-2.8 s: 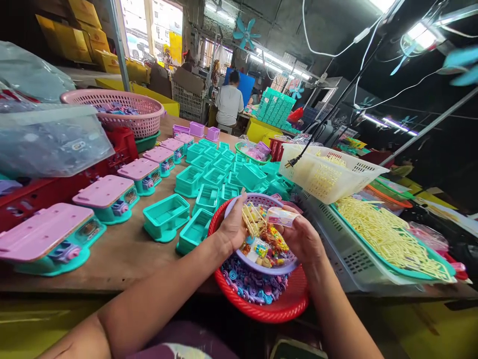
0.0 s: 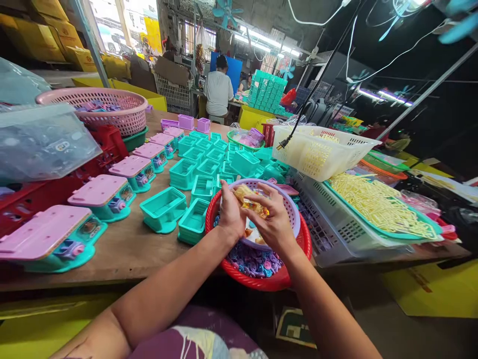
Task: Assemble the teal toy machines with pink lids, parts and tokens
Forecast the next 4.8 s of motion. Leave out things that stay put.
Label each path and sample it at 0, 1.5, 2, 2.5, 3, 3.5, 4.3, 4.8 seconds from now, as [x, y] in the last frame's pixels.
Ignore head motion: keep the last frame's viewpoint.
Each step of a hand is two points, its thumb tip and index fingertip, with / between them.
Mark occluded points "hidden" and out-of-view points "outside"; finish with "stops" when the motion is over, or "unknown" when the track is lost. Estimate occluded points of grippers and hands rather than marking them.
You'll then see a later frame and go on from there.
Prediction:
bunch of yellow sticks: [241, 194] [167, 198] stops
left hand: [228, 178]/[250, 183] [154, 203]/[150, 203] unknown
right hand: [247, 210]/[246, 202] [168, 201]/[163, 198] [187, 189]/[180, 188] [319, 228]/[311, 218] [299, 249]/[299, 237] [297, 246]/[296, 235] [308, 282]/[302, 270] [280, 251]/[270, 243]

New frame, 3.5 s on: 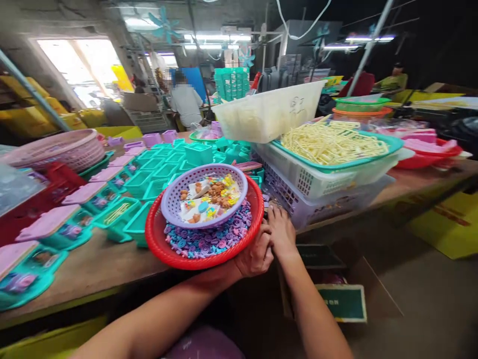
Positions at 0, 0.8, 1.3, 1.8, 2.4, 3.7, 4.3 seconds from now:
teal toy machine body: [119, 219] [119, 219] [119, 219] [119, 219] [120, 220] [75, 275] [70, 278]
small brown toy figure: hidden hidden hidden [107, 248] [106, 252] [90, 261] [85, 263]
clear plastic window piece: hidden hidden [204, 225] [131, 255] [126, 254] [103, 264] [111, 267]
left hand: [269, 249]/[275, 245] [297, 269]/[283, 231] unknown
right hand: [268, 218]/[267, 207] [278, 250]/[271, 240] [189, 221]/[188, 217] [103, 265]/[111, 252] [103, 260]/[115, 254] [102, 248]/[106, 252] [108, 254]/[118, 248]

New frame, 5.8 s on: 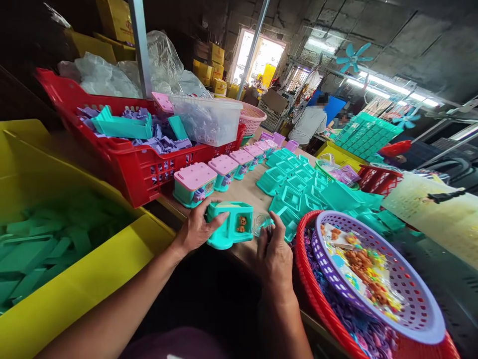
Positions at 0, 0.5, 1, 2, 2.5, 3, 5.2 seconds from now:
teal toy machine body: [230, 224] [229, 225] [230, 226] [231, 224] [232, 225] [234, 223] [364, 238]
small brown toy figure: [242, 224] [242, 225] [242, 226] [243, 222] [245, 222] hidden [375, 247]
clear plastic window piece: [263, 225] [261, 227] [261, 227] [245, 222] [247, 222] hidden [376, 248]
left hand: [227, 213]/[223, 204] [227, 214]/[224, 205] [227, 215]/[224, 205] [227, 213]/[226, 205] [231, 217]/[228, 207] [236, 238]/[220, 189] unknown
right hand: [263, 231]/[270, 215] [262, 231]/[268, 214] [263, 232]/[268, 215] [256, 226]/[257, 212] [254, 229]/[259, 212] [250, 237]/[255, 214] unknown

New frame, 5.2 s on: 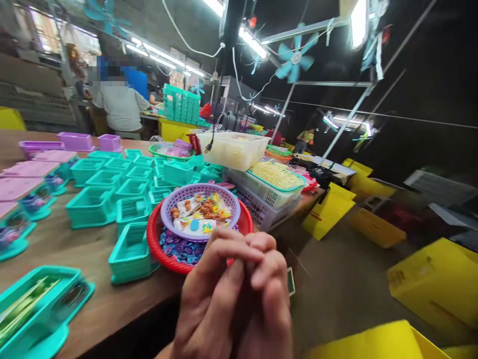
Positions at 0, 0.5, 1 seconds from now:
white basket with teal tray of yellow sticks: [273, 184] [273, 184] [279, 174]
left hand: [255, 252]/[267, 253] [279, 194]/[279, 196] [282, 173]/[282, 174]
right hand: [240, 287]/[233, 271] [297, 195]/[293, 197] [296, 175]/[294, 178]

